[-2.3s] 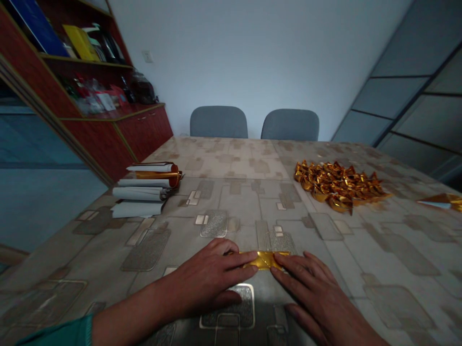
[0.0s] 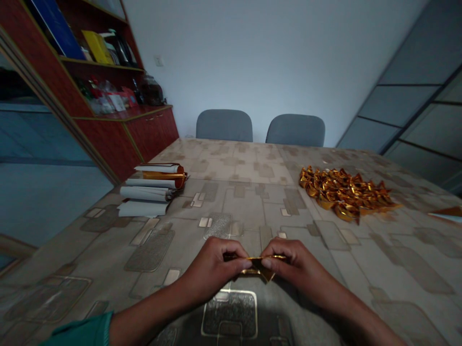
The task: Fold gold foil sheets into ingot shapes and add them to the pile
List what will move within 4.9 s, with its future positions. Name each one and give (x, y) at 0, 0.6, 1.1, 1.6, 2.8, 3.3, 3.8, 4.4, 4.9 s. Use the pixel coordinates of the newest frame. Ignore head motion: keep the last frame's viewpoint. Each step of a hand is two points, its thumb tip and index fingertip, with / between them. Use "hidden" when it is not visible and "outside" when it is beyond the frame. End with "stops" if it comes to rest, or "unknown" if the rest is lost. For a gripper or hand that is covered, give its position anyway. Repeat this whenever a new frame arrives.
folded gold foil sheet: (258, 266) (256, 246) (259, 252) (257, 249) (266, 265) (257, 250) (255, 257) (253, 266) (246, 265)
left hand: (251, 262)/(249, 271) (249, 244)/(242, 256) (251, 251)/(245, 262) (251, 248)/(246, 261) (255, 263)/(250, 273) (243, 234)/(251, 239) (255, 253)/(247, 251) (259, 257)/(250, 249) (254, 252)/(246, 247)
right hand: (260, 258)/(264, 275) (270, 242)/(263, 262) (263, 261)/(258, 269) (264, 252)/(264, 263) (276, 250)/(272, 243) (266, 247)/(271, 259) (256, 253)/(263, 263) (254, 258)/(261, 272) (256, 272)/(245, 277)

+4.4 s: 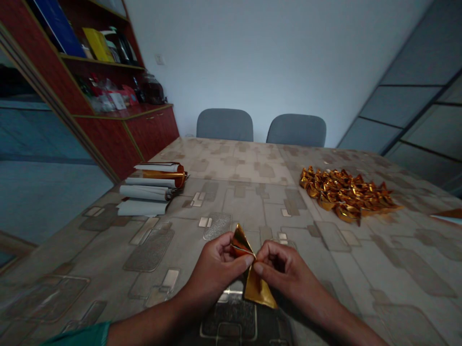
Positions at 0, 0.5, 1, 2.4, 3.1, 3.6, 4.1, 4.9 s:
folded gold foil sheet: (253, 267) (246, 266) (249, 279) (256, 238) (254, 241) (248, 250) stops
left hand: (259, 258)/(250, 249) (254, 253)/(246, 248) (263, 276)/(254, 266) (256, 247)/(250, 238) (254, 245)/(249, 239) (252, 247)/(244, 233) (251, 250)/(244, 239) (254, 254)/(254, 247)
right hand: (254, 259)/(262, 273) (256, 273)/(245, 278) (247, 268)/(255, 246) (265, 243)/(262, 251) (260, 249)/(265, 244) (258, 271)/(247, 265) (258, 272)/(248, 266) (255, 257)/(266, 264)

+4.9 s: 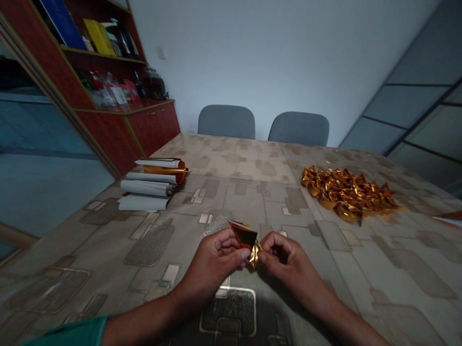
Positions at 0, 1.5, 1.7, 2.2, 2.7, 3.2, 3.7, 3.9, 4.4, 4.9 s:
folded gold foil sheet: (250, 245) (246, 245) (246, 243) (246, 242) (248, 244) (251, 245) (254, 263) (255, 248) (254, 249) (252, 254)
left hand: (255, 251)/(254, 244) (258, 257)/(253, 253) (258, 253)/(251, 250) (255, 248)/(251, 251) (256, 247)/(250, 247) (254, 246)/(248, 233) (256, 256)/(250, 251) (255, 254)/(252, 252) (250, 245)/(246, 245) (254, 248)/(241, 248)
right hand: (255, 254)/(267, 262) (255, 257)/(257, 271) (255, 255)/(257, 263) (258, 250)/(263, 254) (256, 252)/(260, 241) (267, 242)/(264, 233) (253, 265)/(252, 265) (258, 251)/(259, 262) (270, 242)/(260, 241) (255, 280)/(244, 272)

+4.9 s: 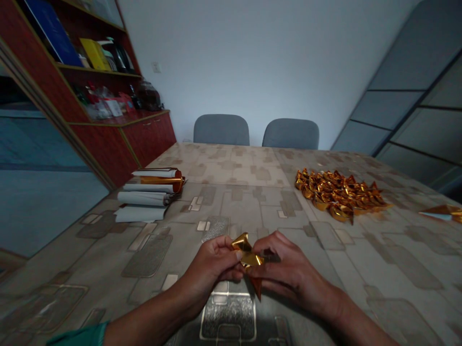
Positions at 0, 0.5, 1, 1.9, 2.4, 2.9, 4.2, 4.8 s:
folded gold foil sheet: (249, 258) (249, 251) (248, 256) (249, 248) stops
left hand: (251, 252)/(239, 253) (255, 257)/(244, 259) (251, 248)/(239, 252) (255, 253)/(245, 255) (255, 254)/(247, 254) stops
right hand: (253, 284)/(242, 276) (253, 256)/(257, 268) (257, 269)/(249, 269) (258, 253)/(264, 265) (257, 251)/(262, 264) (253, 255)/(259, 267) (254, 253)/(252, 260) (254, 254)/(252, 261)

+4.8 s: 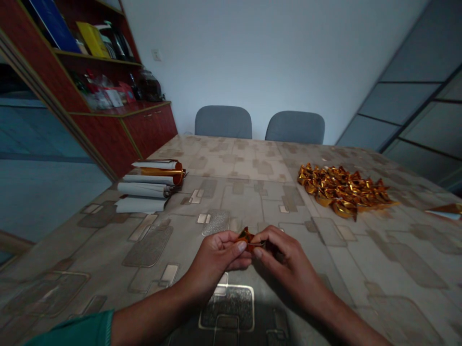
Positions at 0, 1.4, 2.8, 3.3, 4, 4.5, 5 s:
folded gold foil sheet: (248, 239) (247, 241) (249, 241) (251, 237) (253, 236) (252, 239) (257, 274)
left hand: (252, 243)/(248, 246) (256, 248)/(252, 250) (256, 248)/(254, 249) (250, 241)/(249, 241) (249, 238)/(243, 243) (249, 241)/(246, 244) (250, 264)/(244, 265)
right hand: (254, 248)/(252, 255) (253, 250)/(254, 263) (252, 251)/(254, 260) (253, 252)/(257, 243) (254, 249)/(258, 249) (269, 240)/(259, 246) (262, 251)/(261, 278)

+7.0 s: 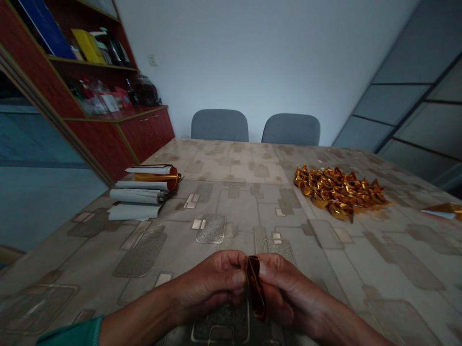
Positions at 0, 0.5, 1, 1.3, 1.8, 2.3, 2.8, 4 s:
folded gold foil sheet: (255, 285) (256, 275) (253, 275) (250, 279) (249, 268) (245, 248) (246, 244) (249, 249)
right hand: (256, 263)/(254, 288) (255, 258)/(255, 277) (254, 257)/(248, 268) (256, 264)/(247, 269) (253, 254)/(247, 262) (248, 267)/(255, 260) (256, 253)/(259, 265) (258, 253)/(260, 265)

